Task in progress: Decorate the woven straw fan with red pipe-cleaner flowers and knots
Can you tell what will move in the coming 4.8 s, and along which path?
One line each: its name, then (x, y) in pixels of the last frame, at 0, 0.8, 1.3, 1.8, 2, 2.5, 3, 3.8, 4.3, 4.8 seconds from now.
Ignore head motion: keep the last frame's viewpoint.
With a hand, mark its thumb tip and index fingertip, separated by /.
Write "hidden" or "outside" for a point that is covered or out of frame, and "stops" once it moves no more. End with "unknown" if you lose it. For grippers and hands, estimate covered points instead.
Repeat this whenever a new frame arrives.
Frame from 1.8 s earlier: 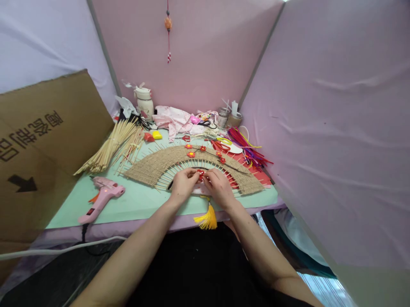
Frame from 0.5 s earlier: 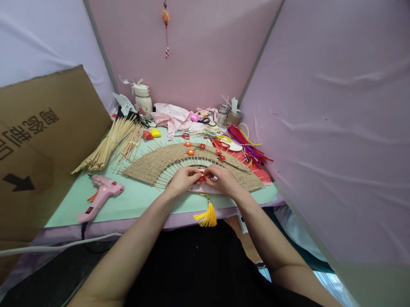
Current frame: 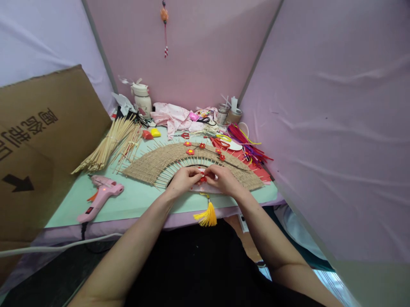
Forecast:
red pipe-cleaner flower with white stamens: (202, 179) (199, 169) (199, 169) (198, 168) (198, 171) (199, 170) (201, 174) (203, 174) stops
left hand: (204, 175)/(205, 177) (198, 168)/(198, 167) (198, 168)/(198, 168) (197, 167)/(196, 167) (200, 171)/(199, 169) (199, 171)/(198, 169) (198, 171)/(197, 166) (199, 170)/(201, 170) (204, 171)/(203, 171) (204, 176)/(202, 172)
right hand: (206, 177)/(205, 177) (202, 168)/(202, 173) (200, 172)/(203, 175) (201, 167)/(201, 172) (202, 168)/(203, 174) (204, 169)/(204, 173) (205, 173)/(205, 175) (206, 171)/(206, 174) (208, 168)/(205, 172) (208, 177)/(203, 175)

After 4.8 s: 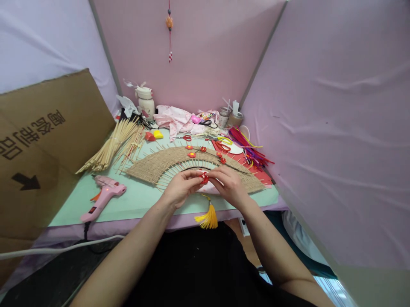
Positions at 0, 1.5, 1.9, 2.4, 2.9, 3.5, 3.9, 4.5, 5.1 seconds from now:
red pipe-cleaner flower with white stamens: (204, 178) (204, 177) (204, 178) (203, 178) (201, 174) (204, 175) (198, 172) (199, 172) (203, 176)
left hand: (206, 178)/(204, 174) (202, 178)/(204, 173) (203, 178)/(202, 174) (202, 177)/(201, 173) (201, 175)/(197, 171) (201, 177)/(206, 174) (196, 174)/(199, 172) (197, 174)/(199, 172) (198, 178)/(201, 175)
right hand: (210, 179)/(205, 177) (205, 176)/(208, 180) (204, 177)/(206, 182) (205, 175)/(207, 181) (202, 175)/(203, 180) (205, 172)/(212, 178) (195, 182)/(193, 166) (195, 180)/(198, 163) (196, 177)/(196, 171)

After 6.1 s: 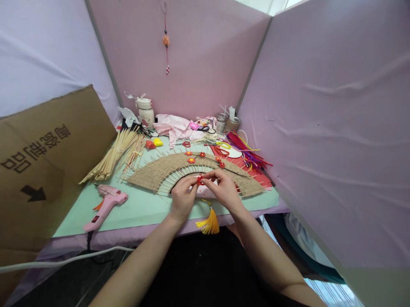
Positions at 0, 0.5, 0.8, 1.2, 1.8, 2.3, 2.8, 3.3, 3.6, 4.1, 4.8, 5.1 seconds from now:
red pipe-cleaner flower with white stamens: (200, 181) (201, 182) (202, 184) (201, 181) (201, 181) (202, 183) (197, 174) (197, 175) (200, 173) (202, 173) (201, 175) (197, 173)
left hand: (198, 182)/(202, 180) (199, 182)/(203, 181) (199, 184)/(203, 182) (199, 183)/(202, 181) (201, 184)/(204, 183) (202, 185)/(205, 184) (201, 177)/(202, 175) (201, 178)/(200, 178) (204, 179)/(203, 179) (206, 179)/(206, 174) (205, 178)/(206, 179) (201, 176)/(202, 177)

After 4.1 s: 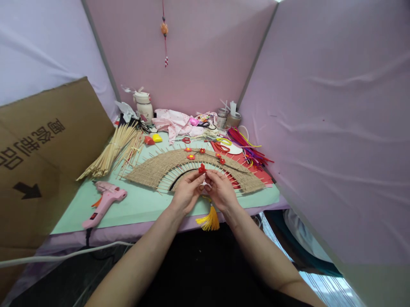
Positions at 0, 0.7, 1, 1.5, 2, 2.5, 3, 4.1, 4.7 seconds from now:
red pipe-cleaner flower with white stamens: (202, 170) (201, 171) (196, 170) (197, 172) (198, 172) (198, 174) (200, 174) (200, 175) (203, 179)
right hand: (207, 172)/(208, 172) (204, 175)/(205, 179) (207, 175)/(204, 176) (206, 176)/(203, 176) (205, 177)/(204, 177) (206, 176)/(204, 176) (205, 175)/(204, 177) (199, 176)/(201, 180) (201, 189)/(201, 169)

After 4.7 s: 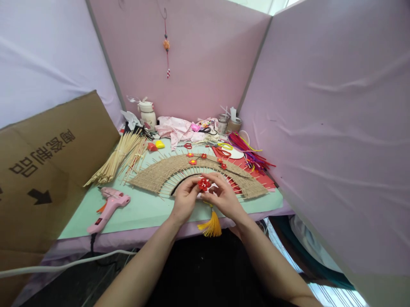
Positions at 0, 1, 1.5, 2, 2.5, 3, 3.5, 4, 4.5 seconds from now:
red pipe-cleaner flower with white stamens: (204, 184) (209, 190) (203, 179) (203, 179) (205, 186) (210, 192) (210, 193) (210, 191) (201, 179)
left hand: (203, 184)/(205, 182) (210, 189)/(211, 193) (201, 179)/(204, 181) (200, 181)/(204, 179) (202, 185)/(207, 185) (207, 191)/(210, 194) (206, 189)/(212, 193) (206, 188)/(211, 193) (199, 182)/(202, 180)
right hand: (202, 194)/(202, 175) (214, 187)/(213, 188) (215, 182)/(213, 174) (207, 185)/(208, 175) (209, 185)/(207, 183) (211, 185)/(209, 187) (211, 186)/(211, 191) (212, 185)/(211, 189) (211, 185)/(210, 183)

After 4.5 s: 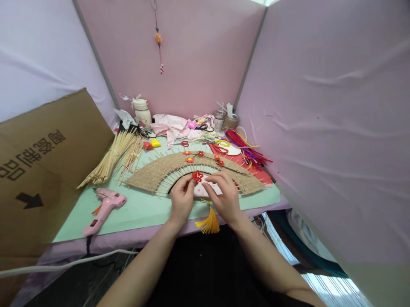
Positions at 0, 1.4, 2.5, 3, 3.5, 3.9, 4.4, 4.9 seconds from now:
red pipe-cleaner flower with white stamens: (197, 177) (199, 177) (198, 180) (203, 186) (206, 190) (208, 186) (208, 192) (205, 183)
left hand: (195, 180)/(198, 178) (197, 179)/(200, 177) (196, 181)/(199, 178) (199, 184)/(204, 186) (201, 186)/(208, 188) (204, 187)/(208, 189) (204, 190)/(209, 193) (203, 182)/(206, 182)
right hand: (207, 183)/(206, 181) (205, 187)/(201, 182) (211, 181)/(208, 178) (206, 182)/(205, 185) (208, 184)/(207, 187) (211, 180)/(204, 179) (209, 186)/(207, 191) (201, 195)/(197, 174)

